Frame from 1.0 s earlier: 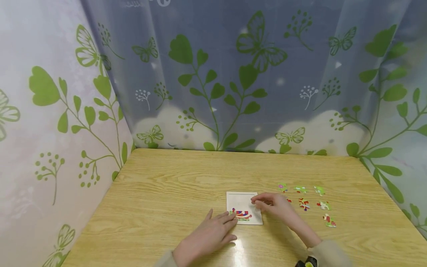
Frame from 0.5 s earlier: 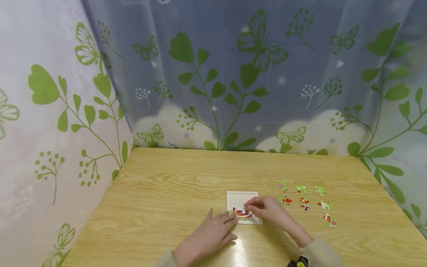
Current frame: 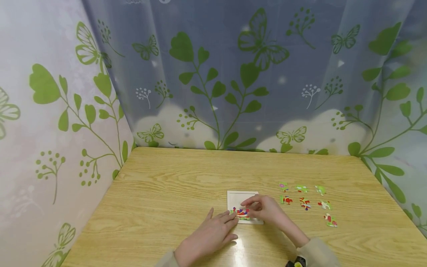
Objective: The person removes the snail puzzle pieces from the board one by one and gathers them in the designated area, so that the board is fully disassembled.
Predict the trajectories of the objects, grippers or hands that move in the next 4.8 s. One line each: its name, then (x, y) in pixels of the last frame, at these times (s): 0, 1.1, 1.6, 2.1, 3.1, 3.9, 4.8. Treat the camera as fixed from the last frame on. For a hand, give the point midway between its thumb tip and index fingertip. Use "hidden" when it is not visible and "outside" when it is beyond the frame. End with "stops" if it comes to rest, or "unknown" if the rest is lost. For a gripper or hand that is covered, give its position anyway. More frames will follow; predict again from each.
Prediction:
red and purple striped puzzle piece: (243, 214) (261, 200) (278, 201) (297, 205) (308, 220) stops
right hand: (244, 206) (259, 194) (274, 196) (292, 200) (302, 209) (280, 193) (246, 195)

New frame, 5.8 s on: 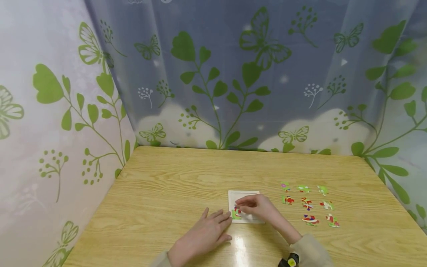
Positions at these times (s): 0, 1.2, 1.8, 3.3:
green corner puzzle piece with red tab: (236, 213) (241, 209) (257, 201) (288, 214)
right hand: (237, 202) (239, 199) (255, 192) (284, 207)

